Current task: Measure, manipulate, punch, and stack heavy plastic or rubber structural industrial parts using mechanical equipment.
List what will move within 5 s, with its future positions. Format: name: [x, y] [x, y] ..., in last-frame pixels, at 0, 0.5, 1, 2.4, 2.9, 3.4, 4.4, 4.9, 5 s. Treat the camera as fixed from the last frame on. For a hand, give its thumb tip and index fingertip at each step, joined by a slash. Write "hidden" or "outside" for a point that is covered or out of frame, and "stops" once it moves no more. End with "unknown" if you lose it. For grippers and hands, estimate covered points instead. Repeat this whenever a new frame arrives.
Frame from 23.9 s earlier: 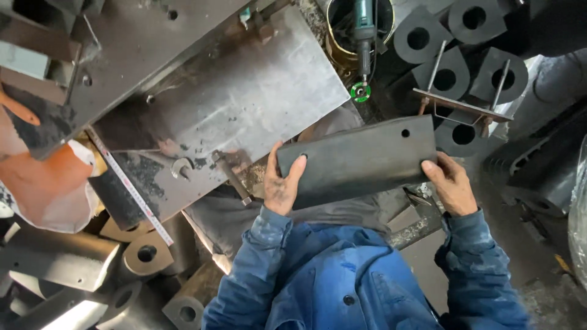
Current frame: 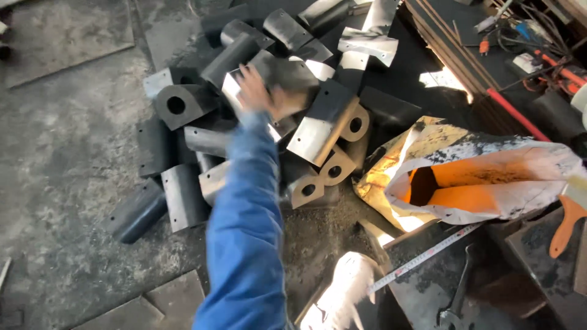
black rubber D-shaped block: [283, 77] [280, 62] stops
left hand: [280, 84]/[250, 61] [320, 214]/[324, 214] [385, 263]/[383, 246] outside unknown

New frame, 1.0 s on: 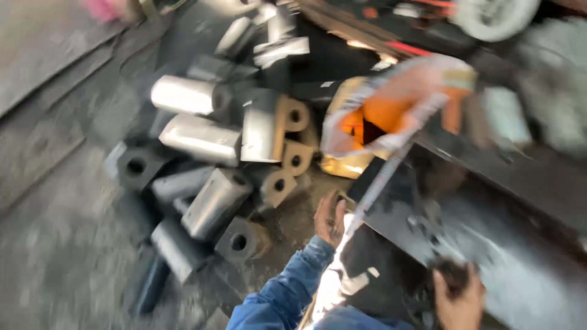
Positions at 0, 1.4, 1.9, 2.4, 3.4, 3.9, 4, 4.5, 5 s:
left hand: [341, 209]/[333, 196] outside unknown
right hand: [435, 276]/[468, 265] outside outside outside outside outside unknown

